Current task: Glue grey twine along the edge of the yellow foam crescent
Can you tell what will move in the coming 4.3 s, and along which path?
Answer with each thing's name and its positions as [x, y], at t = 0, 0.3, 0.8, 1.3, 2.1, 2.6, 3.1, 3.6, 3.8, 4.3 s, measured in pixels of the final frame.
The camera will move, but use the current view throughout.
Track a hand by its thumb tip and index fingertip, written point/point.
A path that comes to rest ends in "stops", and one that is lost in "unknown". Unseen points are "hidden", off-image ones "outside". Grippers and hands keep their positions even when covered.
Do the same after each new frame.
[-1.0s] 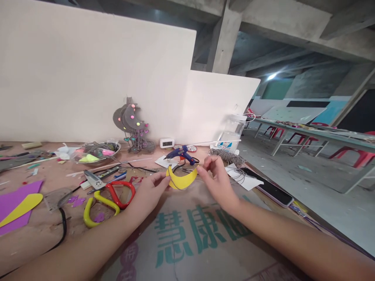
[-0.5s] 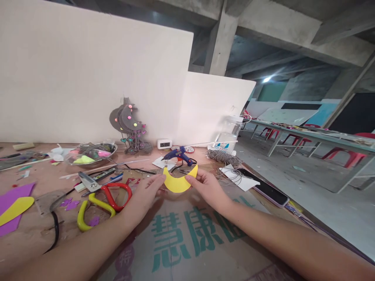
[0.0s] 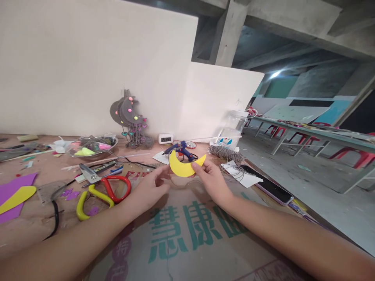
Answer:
yellow foam crescent: [183, 169] [172, 170] [163, 166] [162, 166] [175, 181] [174, 171] [178, 178] [178, 182] [176, 181] [174, 179]
blue hot glue gun: [179, 148] [179, 148] [179, 148] [179, 148] [178, 148] [182, 145] [204, 151] [202, 158] [211, 149] [191, 174]
left hand: [172, 184]/[177, 168] [167, 169]/[169, 170] [157, 162]/[159, 161] [157, 162]/[159, 162] [169, 172]/[165, 172] [166, 168]/[169, 168] [169, 174]/[169, 174] [167, 171]/[167, 174] stops
right hand: [192, 164]/[189, 163] [193, 163]/[195, 171] [196, 165]/[198, 173] [198, 207]/[180, 216] [186, 158]/[187, 152] [182, 153]/[185, 150] [197, 157]/[194, 155] [194, 164]/[193, 161] [202, 156]/[200, 156] [185, 180]/[185, 176]

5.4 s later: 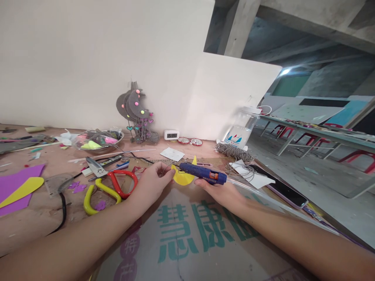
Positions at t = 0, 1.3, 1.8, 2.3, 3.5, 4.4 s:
yellow foam crescent: [183, 179] [183, 178] [185, 176] [191, 178] [187, 174] [182, 165]
blue hot glue gun: [202, 173] [202, 172] [225, 142] [190, 137] [185, 145] [185, 145]
strand of grey twine: [178, 234] [179, 233] [179, 241] [178, 246] [178, 238] [177, 236]
left hand: [177, 170]/[172, 175] [175, 169]/[171, 175] [176, 169]/[172, 173] [180, 170]/[175, 174] [176, 163]/[179, 168] [176, 168]/[173, 172]
right hand: [195, 179]/[193, 174] [196, 176]/[195, 175] [219, 148]/[211, 160] [189, 142]/[190, 141] [193, 172]/[189, 172] [183, 192]/[176, 185]

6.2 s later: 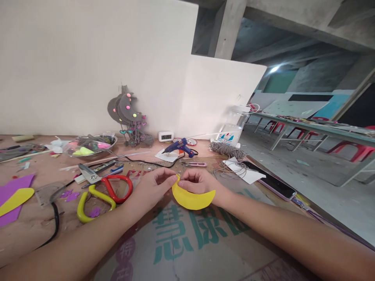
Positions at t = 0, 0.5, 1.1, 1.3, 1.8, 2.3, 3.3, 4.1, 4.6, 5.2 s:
strand of grey twine: [173, 238] [173, 243] [171, 244] [172, 246] [172, 248] [173, 251] [172, 247] hidden hidden hidden
left hand: [178, 177]/[176, 178] [176, 176]/[174, 182] [176, 176]/[174, 183] [177, 177]/[174, 183] [178, 179]/[175, 185] [179, 182]/[178, 187] [179, 180]/[176, 186] [177, 177]/[176, 183] stops
right hand: [177, 184]/[181, 185] [181, 176]/[184, 180] [185, 171]/[182, 165] [182, 177]/[178, 168] [181, 176]/[181, 175] [181, 175]/[183, 178] [189, 165]/[181, 171] [185, 169]/[186, 173] [185, 168]/[181, 171] [180, 178]/[179, 178]

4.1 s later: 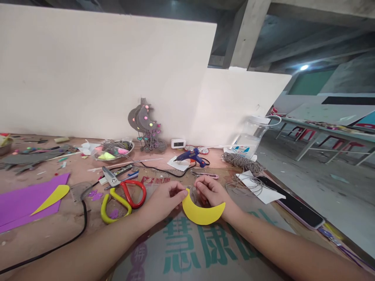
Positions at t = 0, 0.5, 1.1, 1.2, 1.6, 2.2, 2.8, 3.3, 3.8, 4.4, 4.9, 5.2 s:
yellow foam crescent: [202, 215] [201, 213] [200, 213] [200, 215] [200, 214] [199, 218] [199, 225] [200, 225] [197, 229] [191, 223] [193, 225] [197, 223]
strand of grey twine: hidden hidden hidden hidden [181, 251] [180, 257] [180, 262] [180, 263] [180, 262] [179, 259] [180, 257] [193, 200]
right hand: [196, 182]/[196, 186] [196, 182]/[192, 184] [190, 192]/[190, 191] [190, 192]/[191, 193] [192, 190]/[191, 193] [190, 193]/[189, 192] [187, 200]/[187, 202] [190, 196]/[188, 200] [191, 195]/[189, 200] [193, 192]/[192, 198] [194, 190]/[192, 196] [195, 186]/[191, 192]

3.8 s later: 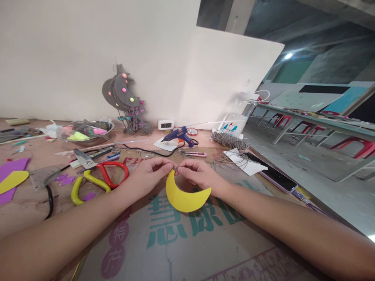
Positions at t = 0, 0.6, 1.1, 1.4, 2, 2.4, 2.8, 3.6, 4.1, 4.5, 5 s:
yellow foam crescent: [185, 201] [178, 197] [181, 198] [184, 195] [168, 201] [171, 193] [172, 193] [174, 194] stops
strand of grey twine: [166, 234] [166, 231] [166, 230] [181, 174] [176, 176] [182, 175] [183, 176] [183, 177] [182, 177] [182, 181] [183, 183]
left hand: [174, 164]/[176, 169] [176, 167]/[175, 171] [176, 167]/[175, 172] [175, 166]/[177, 169] [172, 170]/[177, 165] [175, 168]/[172, 175] [177, 168]/[173, 174] [172, 163]/[173, 160] [172, 163]/[173, 160] [174, 165]/[174, 166] [175, 166]/[174, 168]
right hand: [178, 169]/[176, 175] [181, 165]/[179, 172] [182, 164]/[180, 171] [182, 160]/[179, 167] [176, 170]/[178, 175] [179, 166]/[182, 171] [179, 166]/[184, 172] [180, 166]/[183, 173] [181, 166]/[184, 173] [189, 155]/[189, 161] [197, 156]/[188, 150]

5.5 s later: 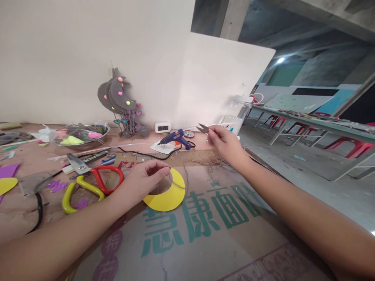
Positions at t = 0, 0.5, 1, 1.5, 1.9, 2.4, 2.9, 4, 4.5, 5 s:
small pink thread snips: [205, 130] [186, 153] [181, 163] [178, 167] [178, 167] [180, 163] [178, 165] [179, 165] [187, 154] [191, 155]
strand of grey twine: [179, 185] [176, 174] [178, 183] [177, 183] [178, 183] [177, 183] [177, 182] [177, 182] [178, 181] [174, 177]
right hand: [208, 133]/[205, 140] [193, 153]/[184, 159] [187, 163]/[180, 162] [184, 167]/[178, 165] [183, 166]/[178, 165] [185, 163]/[179, 162] [184, 165]/[178, 164] [184, 165]/[178, 163] [194, 156]/[181, 148] [178, 171]/[173, 159]

